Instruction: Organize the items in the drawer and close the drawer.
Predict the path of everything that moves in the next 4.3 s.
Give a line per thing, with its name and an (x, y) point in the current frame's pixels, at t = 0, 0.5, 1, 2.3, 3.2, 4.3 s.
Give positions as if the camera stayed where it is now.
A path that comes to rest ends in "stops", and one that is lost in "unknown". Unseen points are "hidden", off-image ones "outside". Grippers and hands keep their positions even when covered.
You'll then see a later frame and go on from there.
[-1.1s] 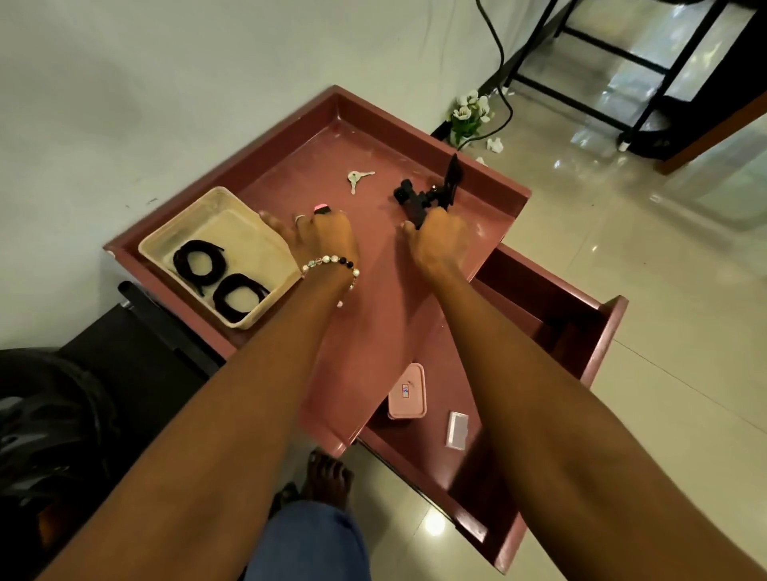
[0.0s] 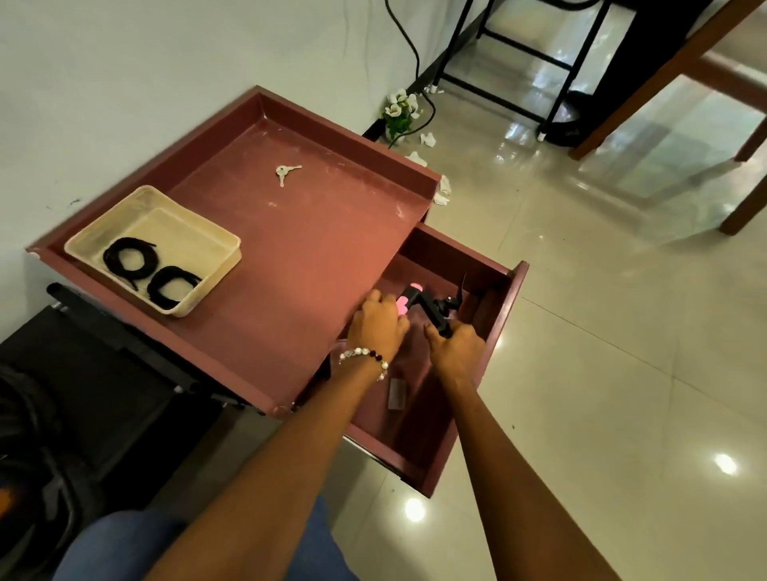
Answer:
pink and black highlighter: (406, 301) (392, 303) (380, 306) hidden (373, 316) (373, 316)
black plastic clamp mount: (440, 309) (431, 322) (423, 335) hidden (423, 334) (423, 334)
bunch of silver keys: (285, 172) (285, 172) (285, 172) hidden (418, 288) (420, 305)

